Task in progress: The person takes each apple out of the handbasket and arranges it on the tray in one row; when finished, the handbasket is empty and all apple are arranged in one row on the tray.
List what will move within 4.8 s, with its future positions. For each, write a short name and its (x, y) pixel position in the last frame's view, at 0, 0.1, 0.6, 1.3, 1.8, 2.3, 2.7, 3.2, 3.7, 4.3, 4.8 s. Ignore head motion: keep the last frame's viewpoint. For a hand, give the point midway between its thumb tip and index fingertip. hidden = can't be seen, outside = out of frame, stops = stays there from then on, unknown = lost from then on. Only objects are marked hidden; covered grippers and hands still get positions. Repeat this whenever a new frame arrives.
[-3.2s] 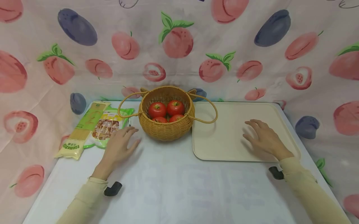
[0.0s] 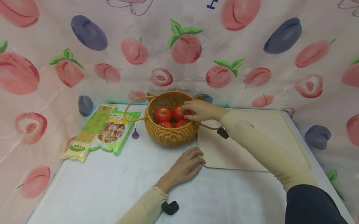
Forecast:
red apple: (182, 124) (182, 124) (182, 124) (182, 124) (178, 124) (178, 125) (178, 125) (177, 124) (177, 122) (177, 120) (179, 116)
right hand: (184, 117) (182, 118) (179, 124) (180, 125) (180, 126) (179, 129) (179, 129) (177, 127) (176, 123) (176, 121) (178, 117)

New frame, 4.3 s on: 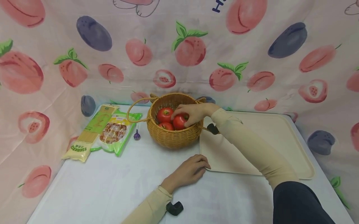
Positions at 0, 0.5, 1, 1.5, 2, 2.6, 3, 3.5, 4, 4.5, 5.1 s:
red apple: (180, 122) (182, 118) (185, 115) (188, 113) (197, 107) (210, 106) (219, 108) (231, 111) (238, 114) (237, 122) (231, 126)
right hand: (179, 123) (181, 118) (183, 115) (188, 111) (195, 107) (208, 106) (216, 107) (228, 109) (235, 112) (232, 120) (225, 122)

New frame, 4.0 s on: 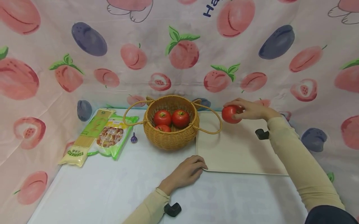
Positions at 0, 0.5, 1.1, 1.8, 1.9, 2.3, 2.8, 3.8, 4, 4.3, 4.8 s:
red apple: (231, 114) (231, 122) (225, 126) stops
right hand: (229, 112) (227, 120) (220, 122) (223, 120) (223, 120) (225, 120) (229, 116) (209, 111) (203, 111) (196, 111) (190, 112)

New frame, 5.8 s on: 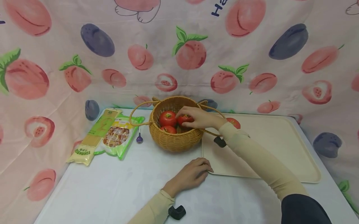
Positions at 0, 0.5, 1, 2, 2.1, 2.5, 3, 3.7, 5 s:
red apple: (168, 129) (168, 129) (168, 129) (170, 130) (170, 130) (171, 131) (172, 131) (170, 128) (183, 119)
right hand: (180, 121) (174, 125) (169, 130) (168, 133) (168, 134) (168, 134) (169, 135) (166, 131) (180, 117)

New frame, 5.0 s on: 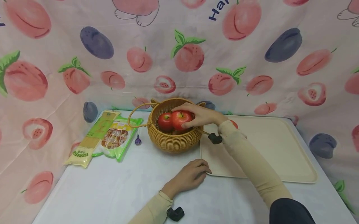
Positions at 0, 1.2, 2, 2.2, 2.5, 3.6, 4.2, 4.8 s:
red apple: (182, 121) (195, 114) (211, 113) (216, 113) (222, 114) (246, 121) (250, 123) (249, 127)
right hand: (178, 118) (193, 112) (210, 110) (216, 110) (222, 112) (247, 116) (251, 119) (250, 122)

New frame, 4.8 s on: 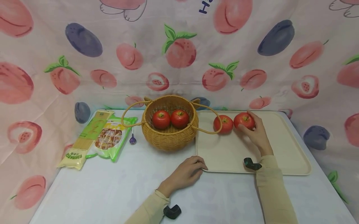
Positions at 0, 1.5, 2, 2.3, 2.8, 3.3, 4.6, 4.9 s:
right hand: (244, 118) (246, 119) (248, 116) (248, 114) (240, 113) (225, 112) (190, 110) (185, 111)

